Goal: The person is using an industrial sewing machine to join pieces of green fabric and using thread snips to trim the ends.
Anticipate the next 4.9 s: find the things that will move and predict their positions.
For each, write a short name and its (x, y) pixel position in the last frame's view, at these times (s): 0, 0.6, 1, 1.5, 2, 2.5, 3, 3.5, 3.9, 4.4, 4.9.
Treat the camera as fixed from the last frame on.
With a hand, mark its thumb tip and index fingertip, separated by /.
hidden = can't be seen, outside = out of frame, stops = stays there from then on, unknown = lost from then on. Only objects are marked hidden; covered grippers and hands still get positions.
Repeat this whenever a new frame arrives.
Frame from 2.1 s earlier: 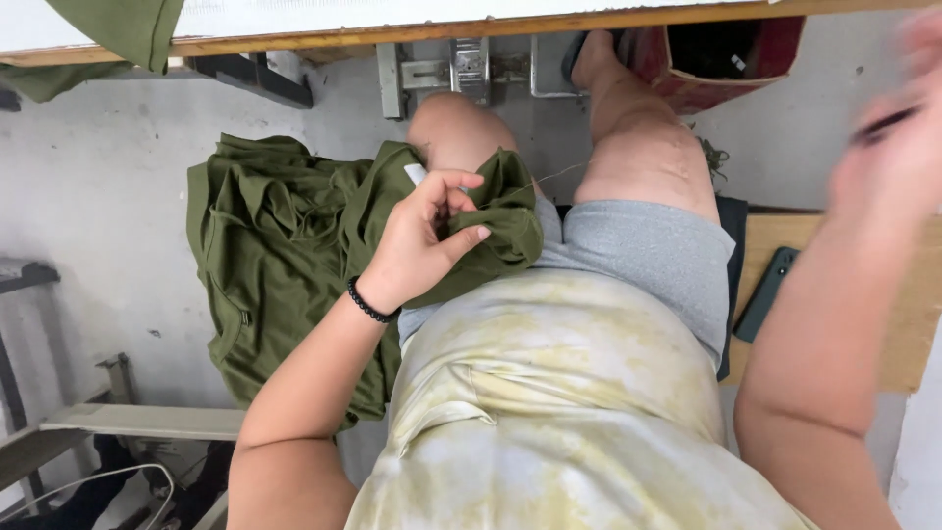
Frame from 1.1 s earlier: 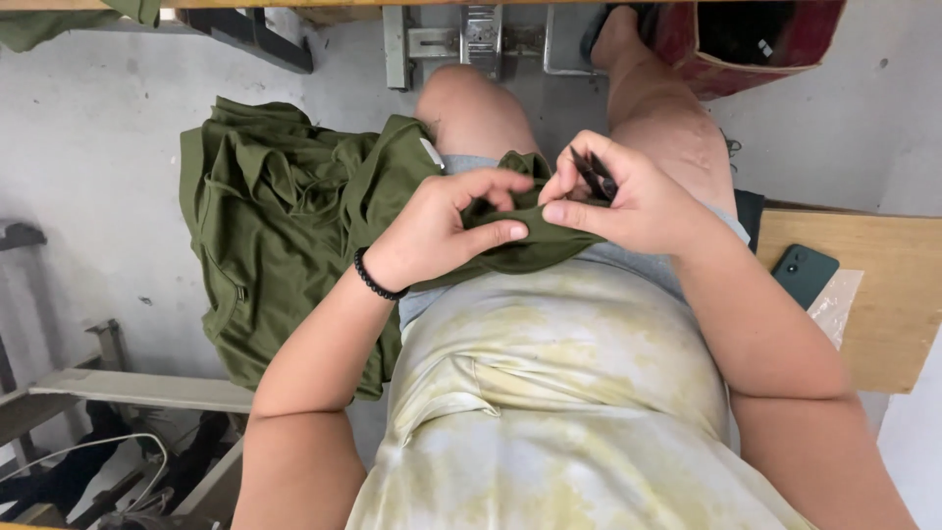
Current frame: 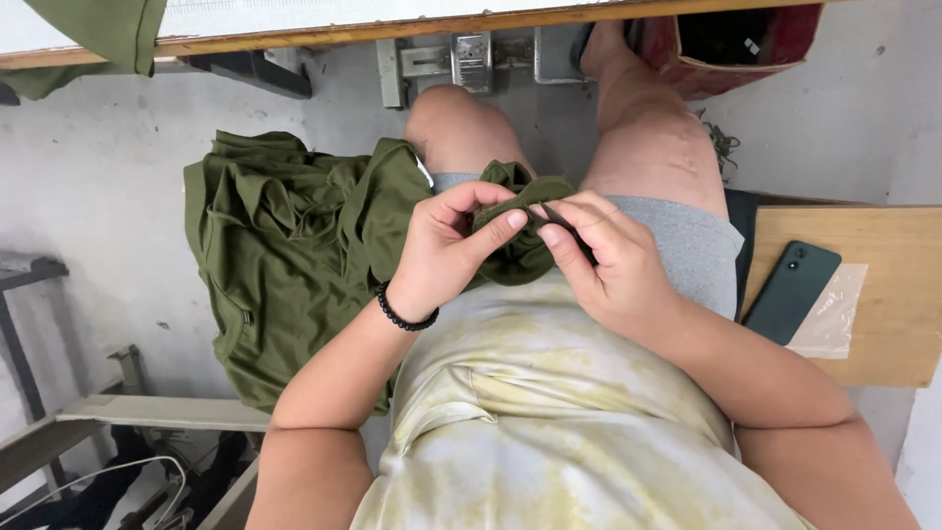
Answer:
olive green garment: (389, 203) (391, 201) (396, 204) (398, 207) (397, 205) (401, 206) (416, 218) (415, 207) (409, 205) (412, 210) (388, 181)
black thread snips: (562, 227) (569, 232) (574, 234) (577, 235) (579, 236) (584, 240) (624, 190) (574, 213) (607, 208) (604, 166) (810, 68)
left hand: (524, 218)/(524, 202) (525, 224)/(523, 210) (529, 229)/(526, 215) (531, 231)/(531, 221) (523, 223)/(530, 214) (526, 228)/(532, 217) (558, 215)/(559, 210) (558, 217)/(551, 212) (542, 210)/(553, 204) (529, 213)/(552, 223) (481, 219)/(474, 210)
right hand: (547, 226)/(536, 210) (549, 227)/(536, 214) (558, 228)/(544, 224) (557, 223)/(546, 225) (557, 231)/(551, 214) (562, 230)/(555, 220) (614, 165)/(600, 190) (580, 201)/(569, 197) (576, 216)/(581, 221) (569, 190)/(563, 188) (736, 132)/(730, 130)

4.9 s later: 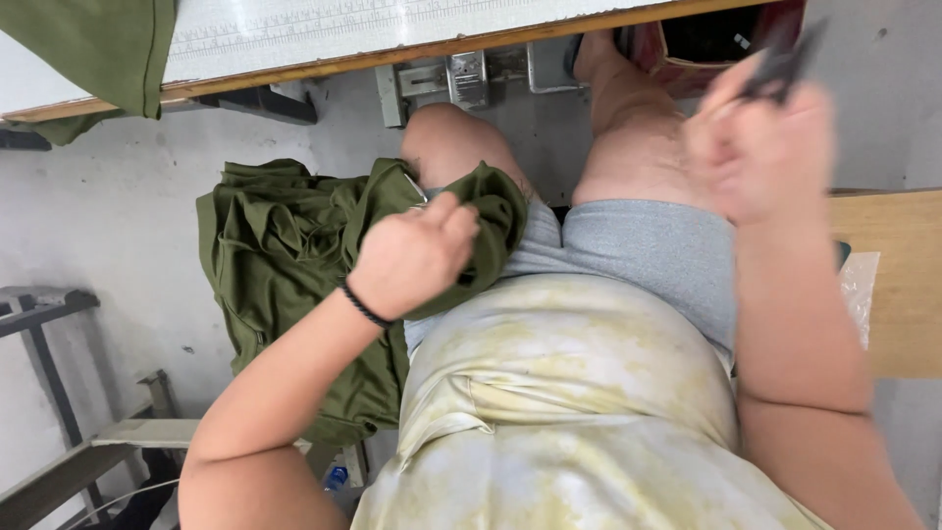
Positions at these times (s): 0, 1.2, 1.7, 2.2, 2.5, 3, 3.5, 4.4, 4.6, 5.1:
olive green garment: (383, 203) (389, 218) (393, 218) (394, 219) (394, 218) (398, 221) (396, 220) (399, 218) (403, 221) (392, 208)
black thread snips: (780, 69) (563, 241) (568, 240) (572, 238) (571, 237) (565, 220) (597, 214) (607, 187) (606, 190) (593, 182)
left hand: (474, 235)/(467, 226) (509, 230)/(512, 219) (512, 232)/(517, 220) (512, 229)/(517, 218) (510, 226)/(515, 216) (516, 225)/(520, 217) (528, 227)/(530, 227) (536, 235)/(546, 229) (524, 230)/(532, 226) (525, 245)/(507, 237)
right hand: (715, 135)/(707, 134) (546, 239)/(528, 226) (545, 239)/(532, 223) (547, 232)/(534, 224) (543, 229)/(534, 221) (540, 220)/(540, 249) (570, 197)/(559, 225) (578, 231)/(577, 235) (559, 201)/(562, 205) (569, 209)/(569, 217)

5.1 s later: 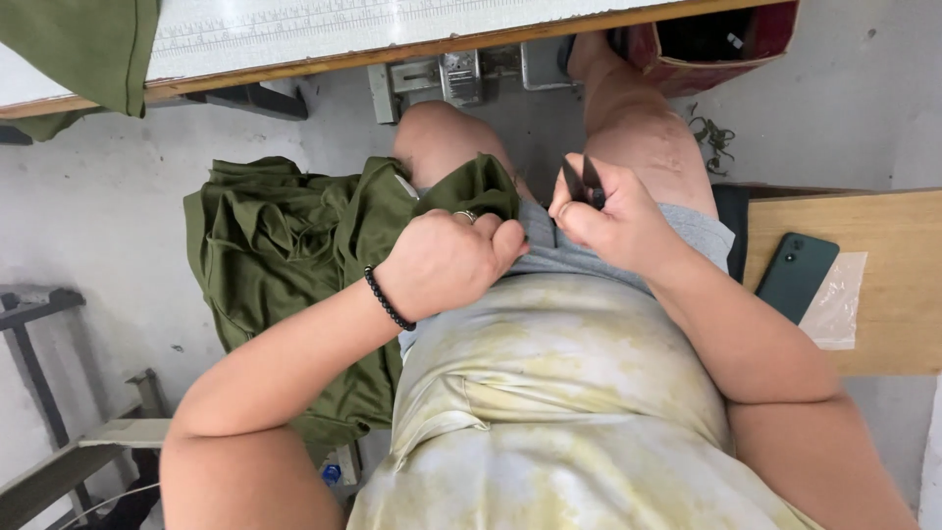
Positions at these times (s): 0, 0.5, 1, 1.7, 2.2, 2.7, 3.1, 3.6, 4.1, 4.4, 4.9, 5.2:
olive green garment: (383, 209) (378, 202) (372, 200) (368, 221) (400, 235) outside outside outside outside outside outside outside
black thread snips: (586, 184) (591, 173) (649, 130) (707, 97) (548, 155) outside outside outside stops
left hand: (517, 247)/(499, 238) (496, 246)/(477, 240) (483, 249)/(453, 222) (501, 237)/(479, 200) (473, 219)/(477, 218) outside outside outside outside outside outside outside
right hand: (562, 210)/(562, 218) (568, 200)/(569, 208) (613, 160)/(605, 158) (640, 140)/(645, 127) (485, 187)/(536, 181) outside outside outside outside outside outside outside

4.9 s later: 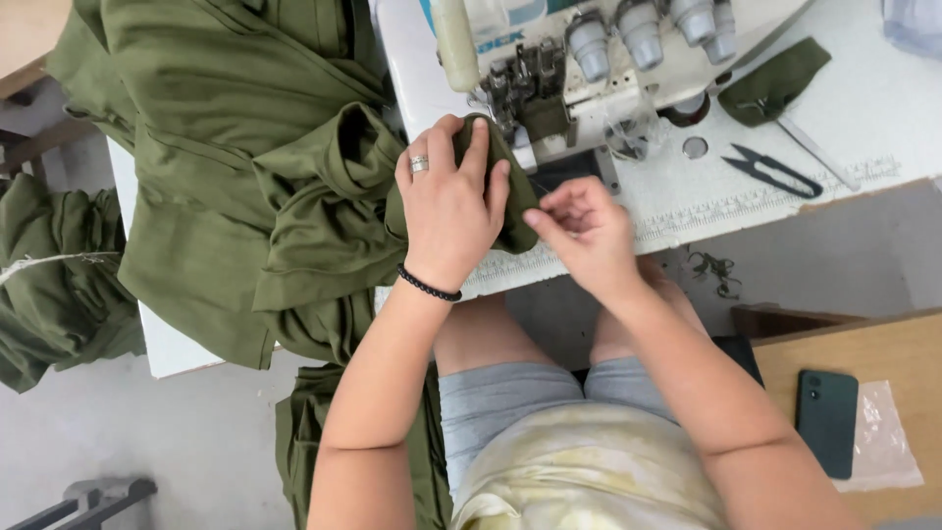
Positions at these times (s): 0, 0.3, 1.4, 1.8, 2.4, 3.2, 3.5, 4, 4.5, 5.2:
olive green garment: (361, 213) (349, 199) (347, 193) (370, 186) (366, 216) (372, 207) (367, 206) (360, 202) (363, 192) (356, 186)
left hand: (501, 162)/(480, 126) (512, 148)/(481, 104) (521, 146)/(486, 79) (540, 233)/(521, 200) (511, 242)/(492, 245) (504, 236)/(500, 236) (498, 226)/(498, 222) (489, 196)/(486, 170) (487, 179)/(494, 165) (507, 173)/(495, 176)
right hand: (533, 211)/(558, 199) (747, 55)/(783, 56) unknown

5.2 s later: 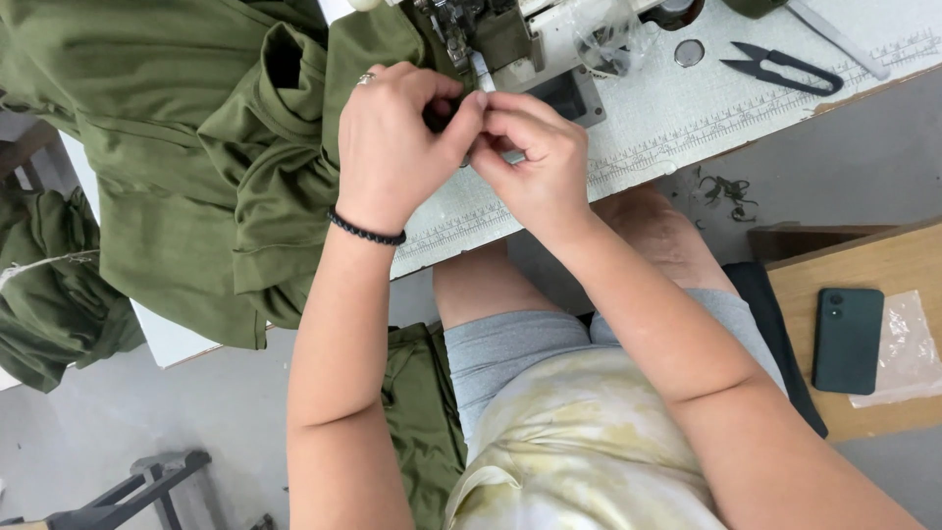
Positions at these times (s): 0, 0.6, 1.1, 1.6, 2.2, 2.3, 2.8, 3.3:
left hand: (470, 102)/(459, 108) (439, 85)/(446, 99) (439, 79)/(437, 101) (444, 103)/(454, 106) (454, 103)/(462, 104) (455, 103)/(465, 96) (459, 109)/(458, 93) (472, 105)/(464, 70)
right hand: (477, 135)/(471, 129) (461, 112)/(480, 85) (477, 107)/(499, 42) (479, 117)/(492, 61) (473, 132)/(480, 113) (470, 133)/(482, 115) (479, 130)/(511, 117) (483, 112)/(521, 95)

